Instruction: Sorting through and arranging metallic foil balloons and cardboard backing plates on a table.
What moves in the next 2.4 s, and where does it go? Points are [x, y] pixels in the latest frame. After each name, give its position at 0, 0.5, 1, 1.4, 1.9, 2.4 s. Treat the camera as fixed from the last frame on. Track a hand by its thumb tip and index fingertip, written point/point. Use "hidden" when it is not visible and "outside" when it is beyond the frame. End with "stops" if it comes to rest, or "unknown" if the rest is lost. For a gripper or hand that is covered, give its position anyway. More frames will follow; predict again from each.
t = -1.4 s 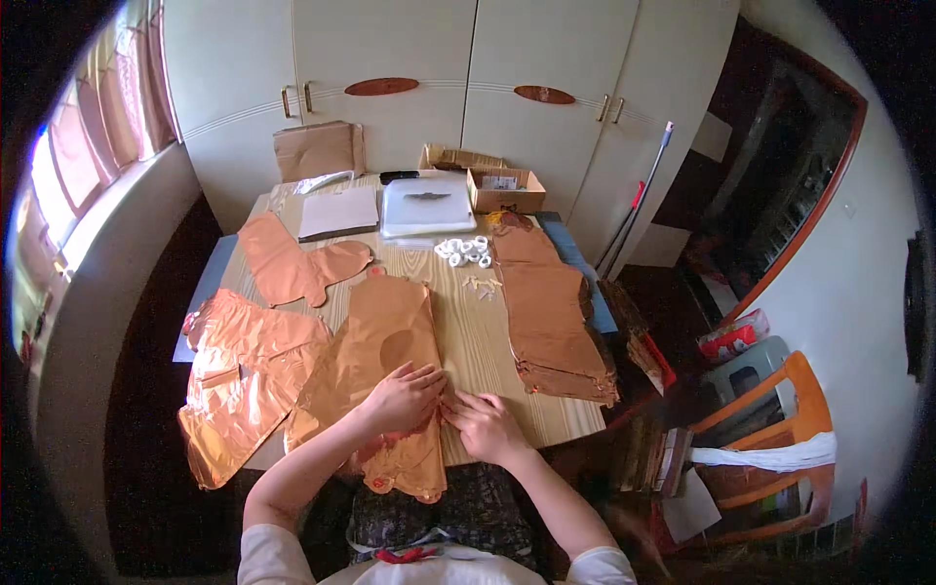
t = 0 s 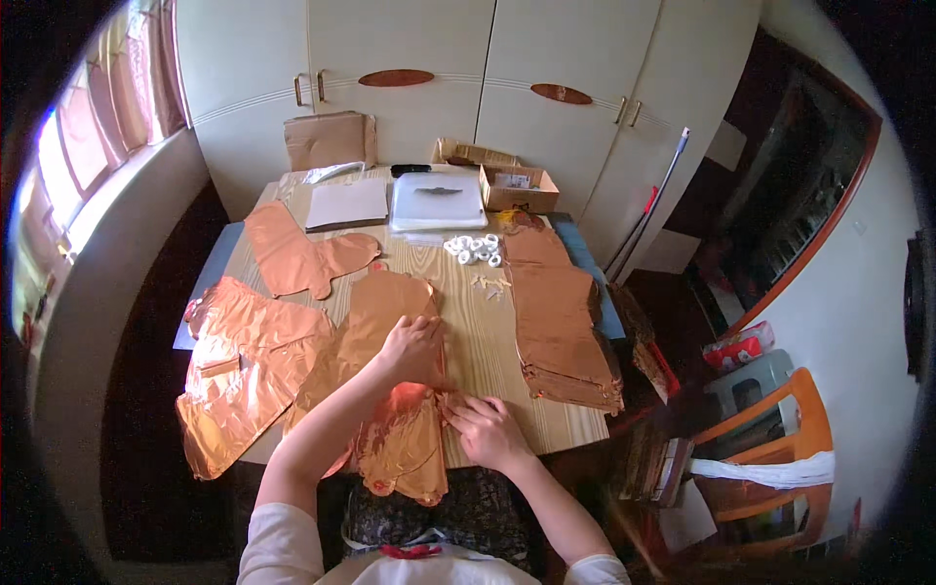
left hand: [443, 384]/[439, 330] [439, 358]/[436, 300] [444, 369]/[445, 329] [449, 388]/[436, 324] [443, 383]/[438, 311] [440, 356]/[431, 296]

